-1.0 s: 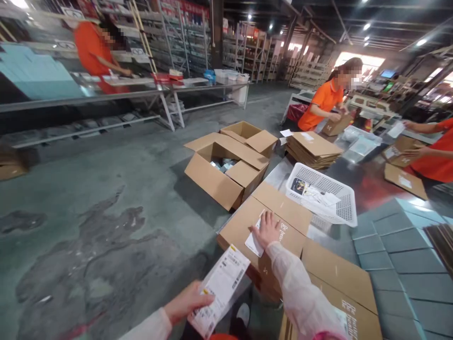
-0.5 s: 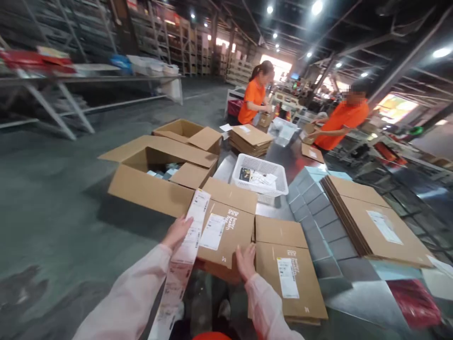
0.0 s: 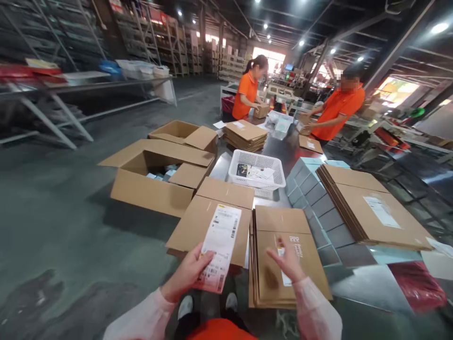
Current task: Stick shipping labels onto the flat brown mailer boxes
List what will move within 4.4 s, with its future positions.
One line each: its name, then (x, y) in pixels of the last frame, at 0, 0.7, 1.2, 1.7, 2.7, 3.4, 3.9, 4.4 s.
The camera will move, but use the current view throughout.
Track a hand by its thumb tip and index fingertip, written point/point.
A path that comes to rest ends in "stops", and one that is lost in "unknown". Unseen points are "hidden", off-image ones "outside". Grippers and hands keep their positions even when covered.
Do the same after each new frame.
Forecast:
strip of shipping labels: (218, 247) (202, 256) (196, 240) (191, 226) (202, 263) (170, 257) (188, 226) (220, 250)
flat brown mailer box: (287, 255) (275, 232) (275, 232) (275, 232) hidden hidden hidden hidden
flat brown mailer box: (209, 222) (209, 222) (209, 222) (224, 217) (278, 240) (278, 240) (278, 240) hidden
flat brown mailer box: hidden hidden hidden hidden (212, 216) (212, 216) (218, 217) (290, 248)
white shipping label: (285, 267) (280, 255) (280, 255) (280, 255) hidden hidden hidden hidden
white shipping label: hidden (215, 244) (218, 216) (222, 222) (282, 253) (282, 253) (282, 253) hidden
white shipping label: hidden hidden hidden hidden (203, 256) (210, 218) (210, 221) (295, 252)
left hand: (216, 252)/(222, 245) (202, 251)/(201, 252) unknown
right hand: (267, 250)/(274, 238) (208, 223)/(212, 225) (190, 250)/(193, 229) (241, 236)/(249, 230) (205, 236)/(210, 240) (193, 258)/(194, 237) (237, 236)/(244, 232) (272, 248)/(273, 242)

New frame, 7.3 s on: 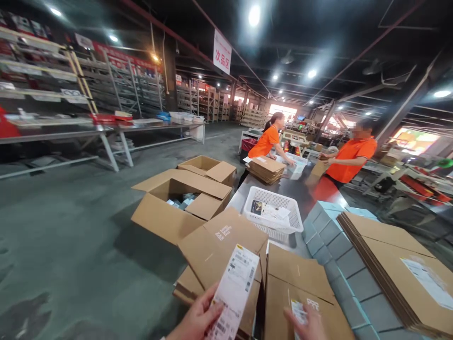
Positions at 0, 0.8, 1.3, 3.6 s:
strip of shipping labels: (232, 293) (185, 289) (204, 252) (218, 291)
white shipping label: (300, 317) (278, 301) hidden hidden
white shipping label: (239, 274) (203, 265) (228, 236) (271, 251)
left hand: (223, 304)/(233, 290) (189, 276)/(188, 281) (206, 244)/(204, 253) (215, 289)/(209, 304)
right hand: (275, 313)/(278, 302) (216, 245)/(220, 251) (235, 218)/(247, 213) (240, 225)/(250, 219)

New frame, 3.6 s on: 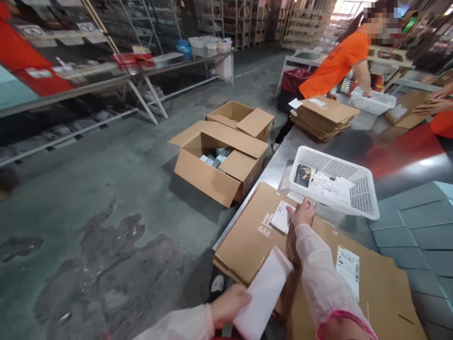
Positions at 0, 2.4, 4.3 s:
strip of shipping labels: (263, 295) hidden outside
white shipping label: (282, 217) (379, 294) (379, 294)

